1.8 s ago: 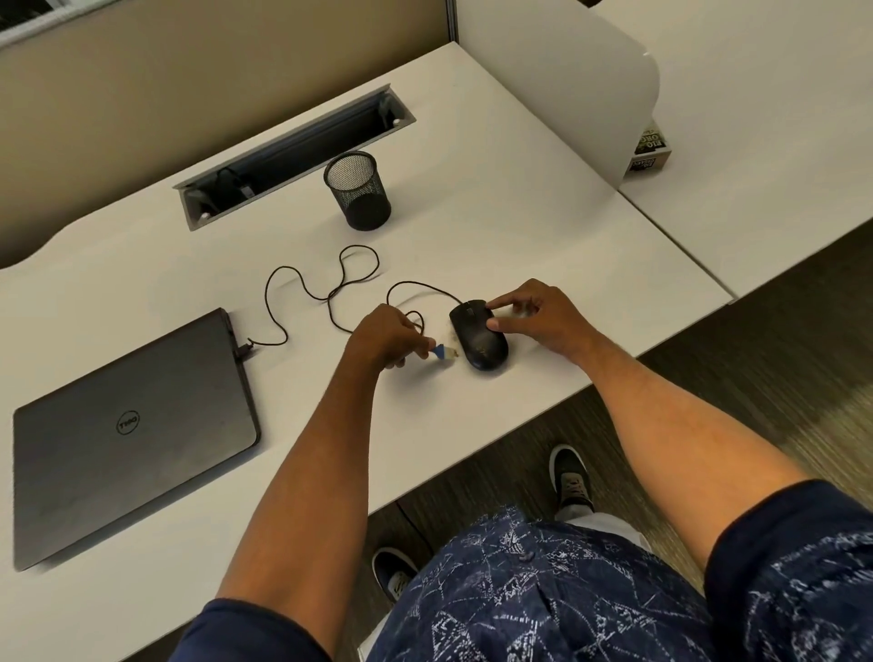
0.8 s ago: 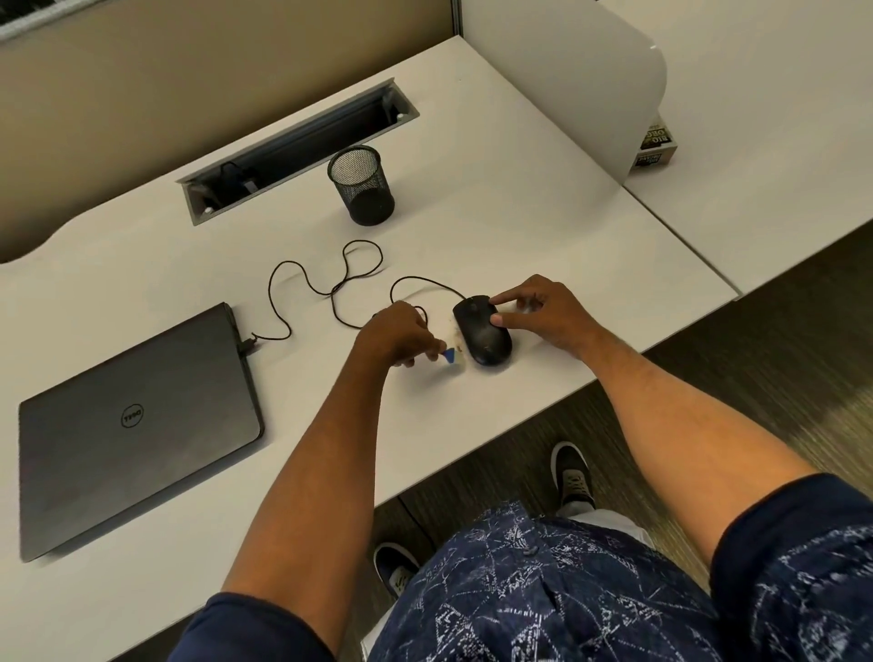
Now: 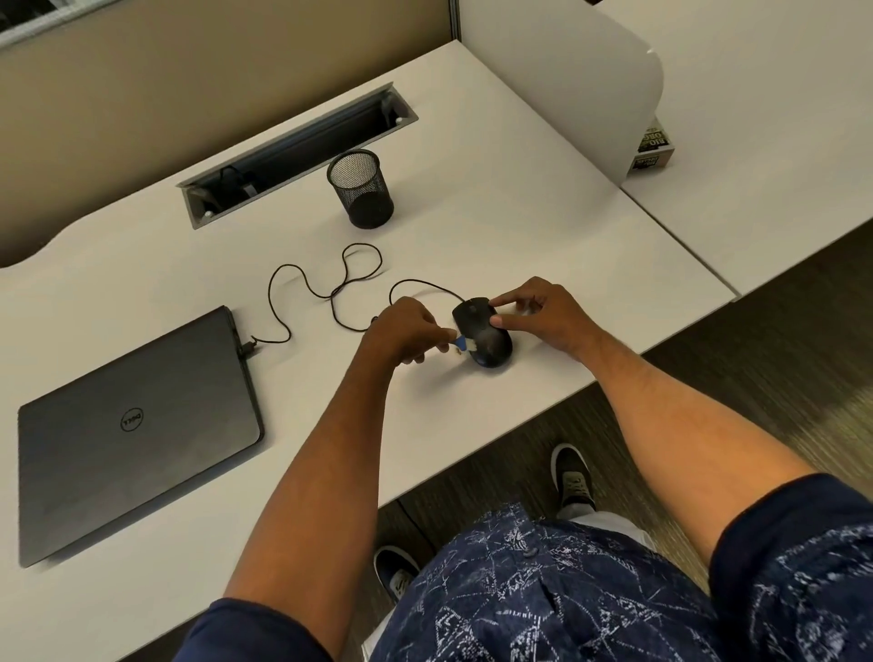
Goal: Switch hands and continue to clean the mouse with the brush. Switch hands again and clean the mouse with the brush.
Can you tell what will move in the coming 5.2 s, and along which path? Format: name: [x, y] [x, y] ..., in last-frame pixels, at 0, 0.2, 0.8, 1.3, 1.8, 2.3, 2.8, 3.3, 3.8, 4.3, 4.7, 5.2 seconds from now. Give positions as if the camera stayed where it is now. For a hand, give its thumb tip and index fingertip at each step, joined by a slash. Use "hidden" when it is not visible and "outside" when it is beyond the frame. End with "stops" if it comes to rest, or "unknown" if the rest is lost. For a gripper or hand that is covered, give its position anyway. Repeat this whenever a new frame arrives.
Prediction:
small blue cleaning brush: [454, 340] [462, 324] [468, 345] [473, 301] [513, 332] [518, 329] [531, 337] [522, 323] [499, 296] [524, 324] [515, 296] [516, 286]
left hand: [453, 332]/[440, 349] [459, 318]/[447, 336] [467, 337]/[458, 351] [469, 294]/[473, 305] [507, 363]/[459, 300] [501, 359]/[470, 303] [502, 360]/[465, 297] [499, 360]/[461, 295] [499, 360]/[460, 292] [503, 362]/[454, 276] [501, 363]/[456, 283] [503, 362]/[452, 283]
right hand: [493, 321]/[492, 303] [492, 322]/[491, 302] [495, 316]/[493, 301] [476, 309]/[469, 295] [516, 328]/[521, 335] [519, 324]/[530, 329] [528, 336]/[540, 341] [522, 320]/[528, 321] [502, 295]/[506, 297] [525, 323]/[525, 322] [518, 296]/[521, 296] [514, 283]/[519, 288]

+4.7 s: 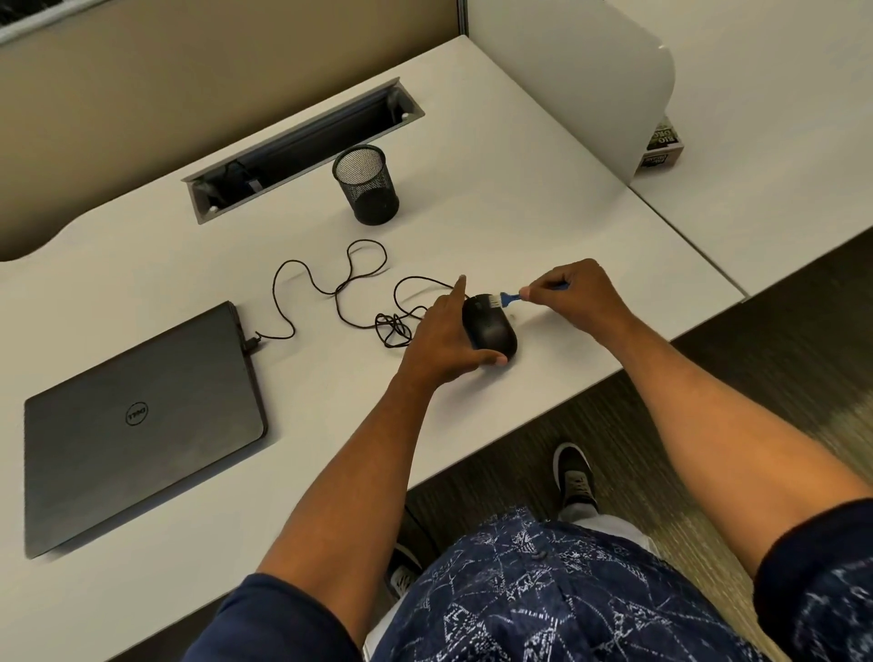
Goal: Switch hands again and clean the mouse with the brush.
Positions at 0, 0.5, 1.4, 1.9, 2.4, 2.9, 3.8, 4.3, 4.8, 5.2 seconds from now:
small blue cleaning brush: [521, 295] [522, 284] [498, 287] [464, 287] [445, 312] [468, 347] [476, 359] [459, 354] [450, 290] [425, 247]
left hand: [506, 362]/[461, 281] [507, 361]/[457, 281] [507, 360]/[451, 282] [443, 280]/[456, 292] [444, 303]/[450, 314] [465, 346]/[461, 357] [478, 355]/[468, 364] [461, 351]/[449, 357] [441, 275]/[450, 289] [413, 242]/[423, 249]
right hand: [524, 294]/[527, 294] [520, 281]/[525, 287] [495, 286]/[504, 289] [471, 291]/[469, 293] [492, 317]/[490, 286] [494, 332]/[495, 297] [503, 326]/[500, 296] [503, 323]/[501, 296] [472, 283]/[471, 296] [442, 264]/[440, 265]

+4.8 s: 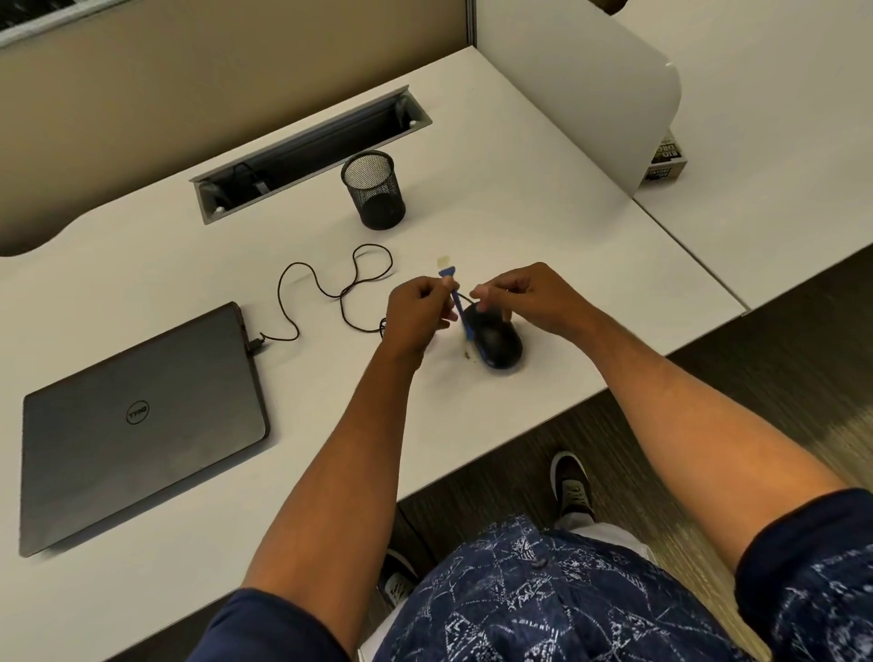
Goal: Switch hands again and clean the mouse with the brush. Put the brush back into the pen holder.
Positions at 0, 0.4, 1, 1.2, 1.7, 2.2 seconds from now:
small blue cleaning brush: [456, 296] [432, 253] [387, 150] [380, 160] [374, 174] [372, 175]
left hand: [448, 281]/[456, 295] [420, 248]/[430, 255] [373, 197]/[345, 168] [384, 209]/[364, 181] [395, 212]/[371, 181] [408, 211]/[388, 189]
right hand: [478, 290]/[477, 303] [449, 270]/[447, 271] [394, 144]/[404, 148] [385, 145]/[393, 145] [377, 167]/[375, 158] [366, 179]/[362, 154]

